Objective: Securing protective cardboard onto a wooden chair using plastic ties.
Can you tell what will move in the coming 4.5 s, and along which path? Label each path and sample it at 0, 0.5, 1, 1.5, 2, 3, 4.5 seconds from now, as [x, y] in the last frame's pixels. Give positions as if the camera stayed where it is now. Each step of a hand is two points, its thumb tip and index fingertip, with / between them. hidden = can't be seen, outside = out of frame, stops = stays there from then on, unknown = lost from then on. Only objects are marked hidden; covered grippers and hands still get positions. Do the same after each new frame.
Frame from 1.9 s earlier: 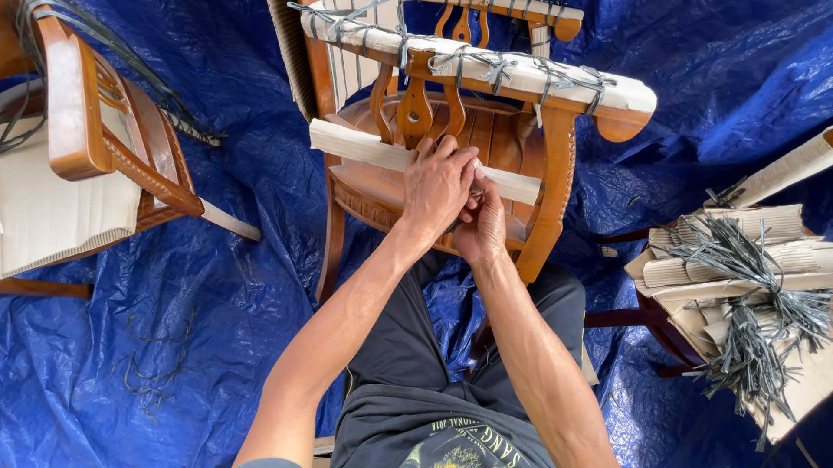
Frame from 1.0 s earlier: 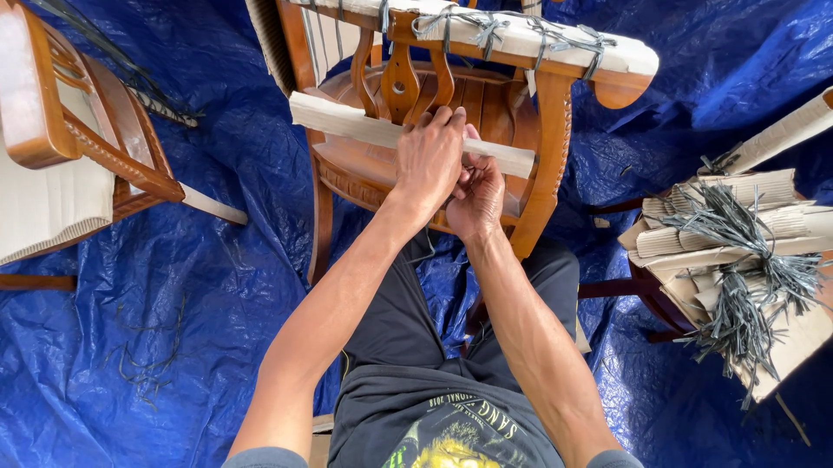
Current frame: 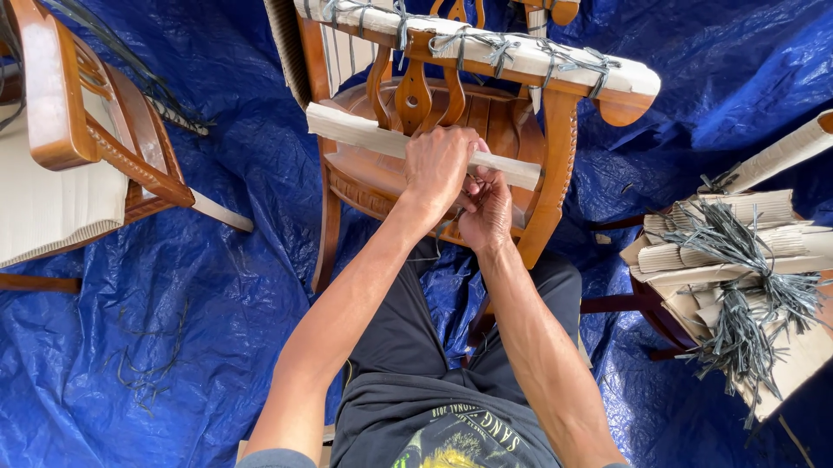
grey plastic tie: [462, 205] [468, 201] [461, 183] [464, 151] [468, 152] [456, 149] [461, 151]
left hand: [473, 145]/[471, 148] [469, 140]/[466, 141] [462, 133]/[461, 137] [449, 120]/[453, 126] [440, 117]/[447, 124] [464, 163]/[446, 150] [452, 162]/[442, 162]
right hand: [481, 170]/[475, 156] [473, 179]/[470, 178] [454, 209]/[452, 208] [472, 176]/[462, 165] [473, 140]/[468, 136] [463, 143]/[463, 145] [476, 132]/[474, 127]

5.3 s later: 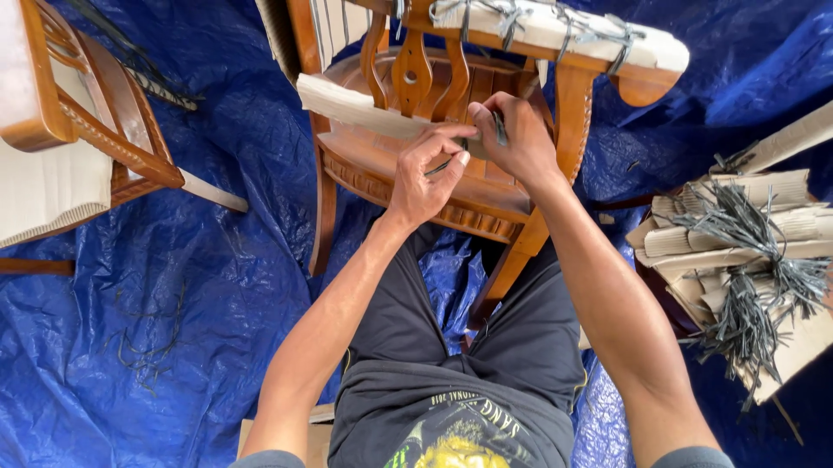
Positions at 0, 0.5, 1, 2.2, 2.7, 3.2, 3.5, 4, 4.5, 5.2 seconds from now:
grey plastic tie: [466, 140] [460, 118] [460, 131] [475, 114] [469, 127] [471, 132] [467, 130] [465, 132] [467, 134] [471, 138]
left hand: [464, 156]/[461, 159] [457, 152]/[460, 152] [458, 156]/[460, 157] [476, 104]/[461, 99] [453, 127]/[452, 116] [463, 132]/[454, 128] [461, 133]/[451, 130] [457, 126]/[465, 111] [455, 123]/[452, 118] [447, 112]/[447, 106]
right hand: [471, 109]/[483, 119] [468, 114]/[486, 118] [471, 120]/[472, 122] [465, 124]/[467, 125] [464, 129]/[471, 132] [468, 125]/[477, 115] [473, 126]/[475, 116] [473, 125]/[484, 115] [479, 150]/[482, 144] [480, 196]/[493, 187]

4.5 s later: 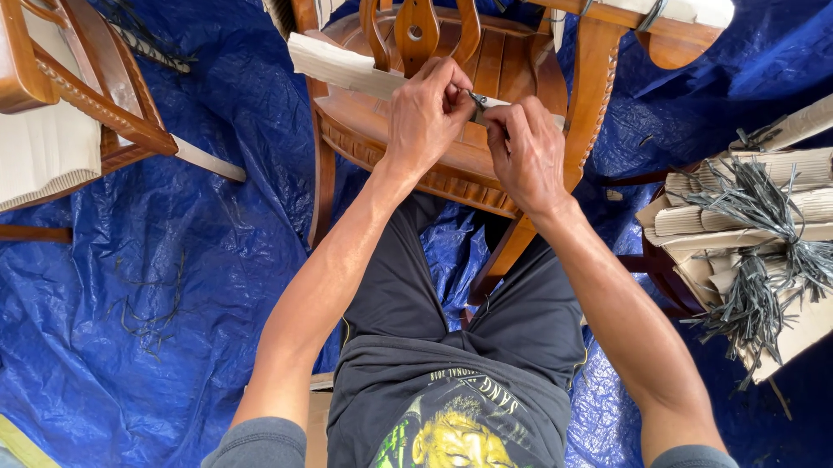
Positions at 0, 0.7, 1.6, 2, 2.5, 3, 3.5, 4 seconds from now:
grey plastic tie: [478, 107] [482, 110] [498, 120] stops
grey plastic tie: hidden hidden hidden hidden hidden hidden [514, 207] [494, 202]
bundle of grey plastic ties: [785, 225] [785, 225] [785, 225] [785, 225] outside [644, 242] [563, 230] [550, 232]
left hand: [465, 95]/[462, 89] [457, 82]/[456, 76] outside [565, 327]/[569, 334] [567, 324]/[571, 309] [542, 239]/[543, 225] [505, 229]/[505, 221] [490, 219]/[498, 207]
right hand: [490, 124]/[493, 118] [489, 173]/[504, 164] [533, 252]/[534, 250] [778, 263]/[819, 251] [821, 267]/outside [635, 284]/[653, 278] [560, 278]/[576, 271] [545, 282]/[561, 273]

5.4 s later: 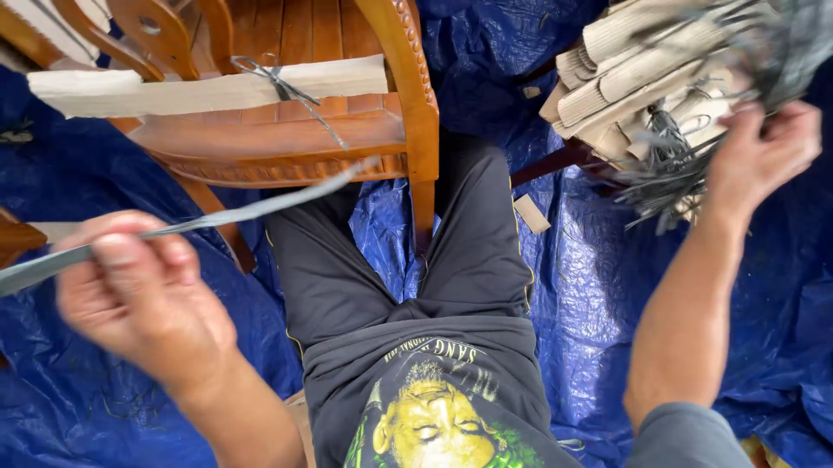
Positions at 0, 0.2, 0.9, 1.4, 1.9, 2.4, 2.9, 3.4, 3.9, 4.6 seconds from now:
grey plastic tie: [182, 227] [248, 248] [370, 185] [333, 147] [326, 128] [311, 115] [271, 67] [291, 58] [311, 53] [296, 81]
bundle of grey plastic ties: [781, 78] [728, 78] [630, 111] stops
left hand: [111, 237]/[148, 247] [250, 242]/[260, 249] [314, 92]/[291, 60] [276, 110]/[275, 73] [302, 55]/[278, 29] [285, 24]/[270, 23] [263, 70]/[257, 79] [293, 77]/[278, 48] [297, 69]/[288, 56] [303, 124]/[298, 130]
right hand: [745, 102]/[753, 107] [728, 83]/[744, 76] [392, 186]/[374, 188] [330, 100]/[321, 85] [326, 91]/[320, 63] [324, 113]/[315, 112] [293, 47]/[305, 62] outside/[281, 8] [320, 97]/[323, 62] [320, 140]/[323, 159]

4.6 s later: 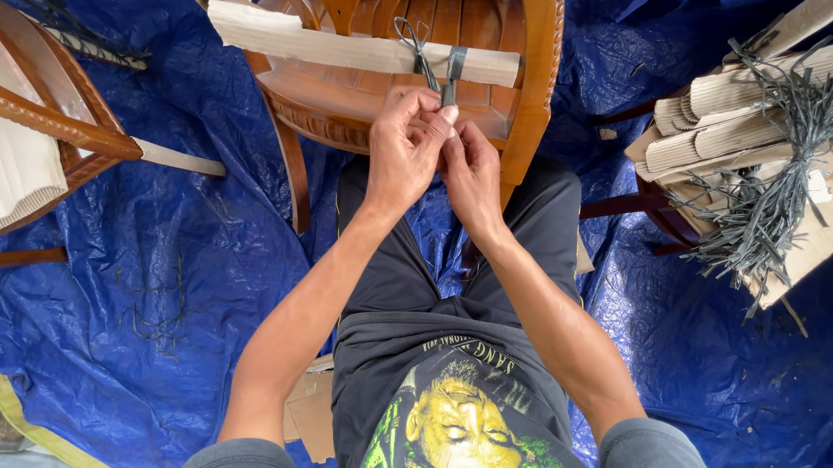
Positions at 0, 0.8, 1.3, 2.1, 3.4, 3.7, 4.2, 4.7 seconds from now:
grey plastic tie: [453, 73] [444, 82] [445, 79] [438, 73] [478, 68] [467, 67] [465, 82] [474, 82]
left hand: [451, 110]/[441, 115] [450, 96]/[448, 108] [450, 94]/[449, 105] [440, 75]/[438, 88] [458, 115]/[457, 98] [450, 108]/[462, 83] [462, 102]/[464, 72] [470, 91]/[465, 69]
right hand: [448, 130]/[443, 148] [472, 110]/[473, 90] [455, 85]/[452, 72] [453, 95]/[445, 101] [479, 2]/[464, 15] outside/[462, 13] [457, 95]/[471, 62] [450, 81]/[446, 70]

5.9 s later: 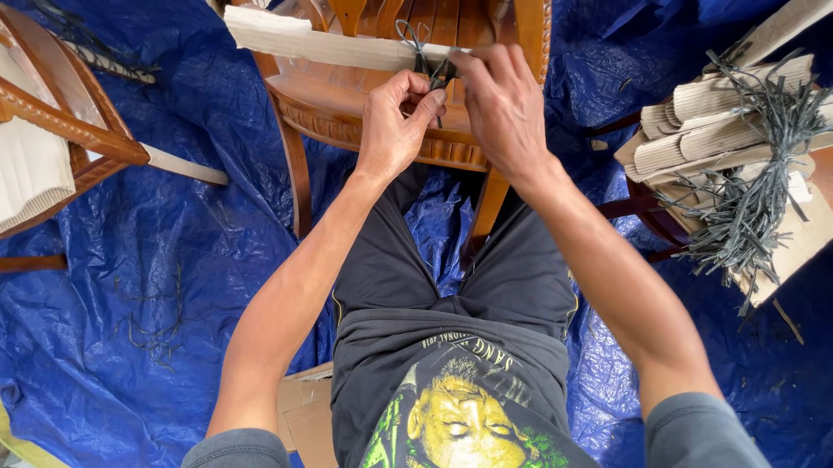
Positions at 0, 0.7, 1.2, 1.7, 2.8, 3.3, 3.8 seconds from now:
grey plastic tie: [441, 75] [448, 71] [457, 62] stops
left hand: [443, 91]/[435, 102] [439, 115]/[434, 116] [438, 103]/[430, 108] [452, 25]/[436, 31] [449, 64]/[447, 21] [440, 56]/[452, 45] [432, 91]/[429, 83]

